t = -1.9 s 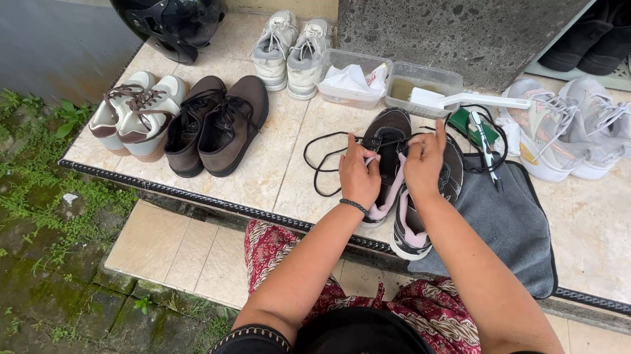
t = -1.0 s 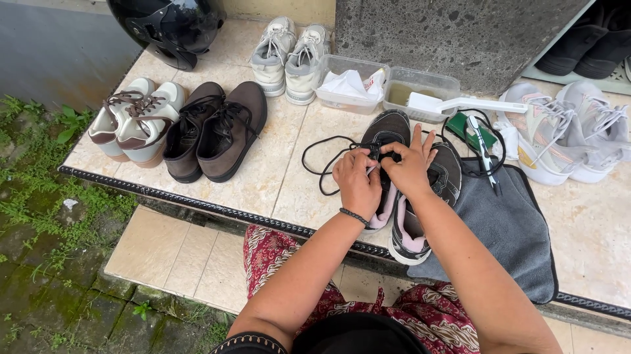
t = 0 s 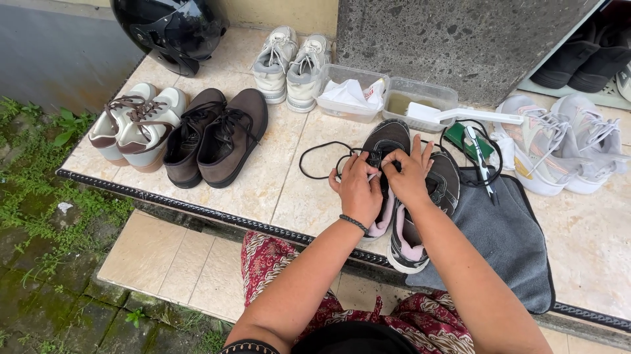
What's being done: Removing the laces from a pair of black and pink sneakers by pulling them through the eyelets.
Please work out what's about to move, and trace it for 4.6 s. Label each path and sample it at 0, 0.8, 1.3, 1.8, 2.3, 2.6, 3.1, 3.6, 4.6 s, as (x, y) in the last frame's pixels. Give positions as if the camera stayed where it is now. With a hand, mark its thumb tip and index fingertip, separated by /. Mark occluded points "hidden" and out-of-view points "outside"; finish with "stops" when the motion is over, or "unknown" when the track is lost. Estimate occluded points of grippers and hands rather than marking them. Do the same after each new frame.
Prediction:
black shoelace: (375, 157) (378, 158) (371, 158) (371, 159) (371, 158) (371, 158) (369, 157) (368, 156) (392, 160)
left hand: (378, 174)/(373, 174) (377, 174)/(371, 172) (365, 168)/(357, 163) (375, 165)/(357, 157) (377, 172)/(362, 153) (365, 170)/(359, 154) (362, 169)/(357, 153) (365, 170)/(362, 157) (389, 161)/(388, 154)
right hand: (387, 164)/(384, 161) (404, 155)/(399, 158) (384, 162)/(383, 158) (387, 163)/(387, 161) (387, 160)/(390, 157) (391, 162)/(387, 162) (404, 155)/(400, 157) (390, 171)/(405, 137) (406, 176)/(407, 169)

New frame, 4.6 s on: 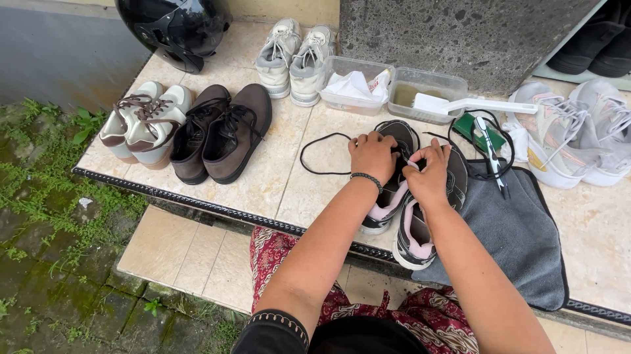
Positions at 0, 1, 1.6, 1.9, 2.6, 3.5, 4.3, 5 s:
left hand: (394, 153)/(393, 146) (398, 153)/(396, 156) (386, 147)/(385, 146) (398, 155)/(396, 153) (395, 158)/(397, 145) (399, 163)/(394, 155) (393, 156)/(398, 153) (385, 138)/(382, 141)
right hand: (410, 168)/(411, 162) (413, 169)/(418, 159) (415, 169)/(418, 158) (415, 169)/(419, 157) (418, 169)/(420, 148) stops

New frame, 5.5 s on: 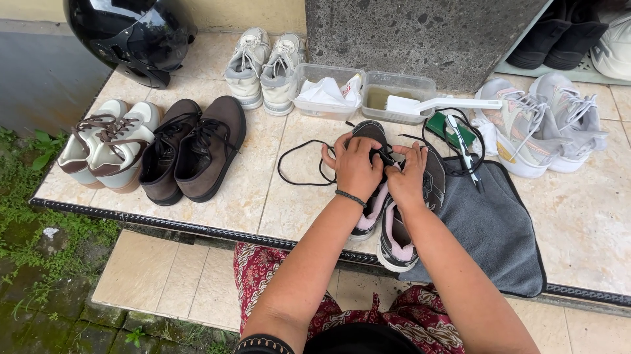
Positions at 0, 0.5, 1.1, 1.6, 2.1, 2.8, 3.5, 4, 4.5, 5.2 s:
black shoelace: (378, 152) (364, 149) (378, 156) (380, 157) (379, 156) (370, 151) (358, 157) (355, 159) (332, 142) (358, 164)
left hand: (373, 156)/(377, 150) (351, 143)/(355, 141) (375, 155)/(373, 154) (377, 156)/(375, 153) (373, 157)/(370, 157) (361, 146)/(360, 150) (361, 159)/(356, 159) (361, 165)/(354, 162) (321, 129)/(305, 120) (350, 171)/(352, 161)
right hand: (392, 169)/(394, 149) (391, 168)/(394, 148) (389, 168)/(394, 149) (384, 165)/(395, 149) (387, 165)/(397, 148) (390, 165)/(397, 147) (390, 166)/(389, 152) (391, 166)/(386, 152) (390, 167)/(383, 153) (379, 163)/(380, 157)

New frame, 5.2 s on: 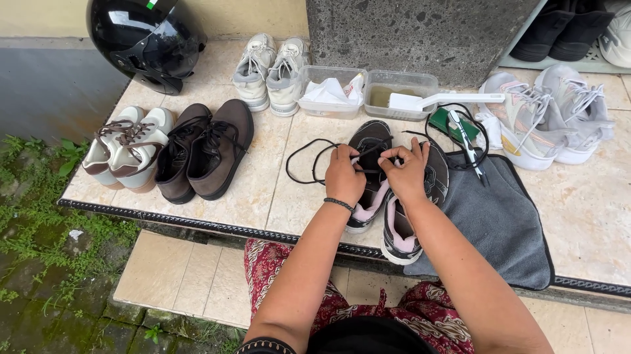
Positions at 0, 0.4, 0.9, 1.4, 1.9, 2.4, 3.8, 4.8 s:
left hand: (353, 167)/(355, 157) (354, 169)/(356, 161) (358, 152)/(352, 154) (366, 173)/(360, 161) (343, 161)/(338, 149) (348, 163)/(349, 156) (351, 153)/(349, 149) (352, 166)/(351, 153)
right hand: (382, 159)/(382, 152) (370, 150)/(373, 154) (382, 160)/(372, 149) (378, 160)/(369, 149) (363, 157)/(377, 161) (390, 153)/(388, 167) (383, 155)/(376, 151) (362, 156)/(362, 153)

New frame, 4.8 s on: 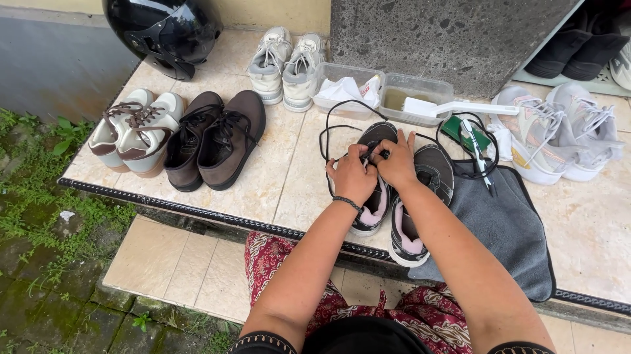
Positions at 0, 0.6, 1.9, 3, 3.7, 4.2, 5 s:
left hand: (366, 165)/(365, 153) (357, 165)/(360, 150) (356, 164)/(357, 144) (356, 163)/(356, 145) (357, 161)/(357, 143) (356, 163)/(357, 145) (364, 162)/(360, 174)
right hand: (375, 156)/(374, 154) (426, 138)/(433, 134) (409, 142)/(416, 136) (388, 149)/(385, 152) (376, 155)/(371, 154) (382, 153)/(377, 155) (398, 136)/(408, 133)

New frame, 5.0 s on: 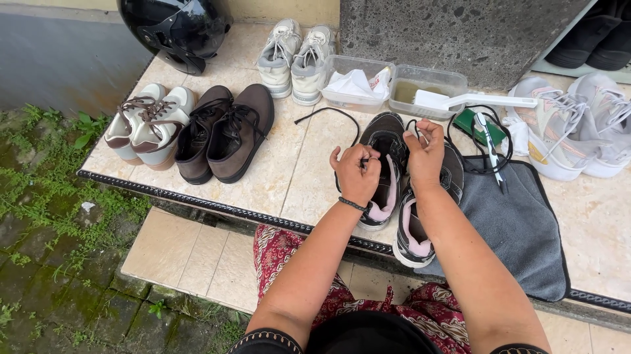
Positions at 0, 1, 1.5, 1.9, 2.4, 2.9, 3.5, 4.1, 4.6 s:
left hand: (373, 157)/(368, 169) (366, 162)/(366, 148) (368, 137)/(371, 139) (374, 141)/(375, 133) (376, 136)/(377, 138) (376, 134)/(377, 135) (383, 135)/(382, 138) (379, 132)/(380, 138) (383, 138)/(380, 142)
right hand: (408, 131)/(419, 127) (383, 139)/(381, 136) (408, 138)/(410, 126) (389, 155)/(389, 155) (398, 142)/(390, 163) (395, 133)/(395, 125) (376, 159)/(384, 132) (393, 155)/(388, 135) (394, 160)/(394, 139)

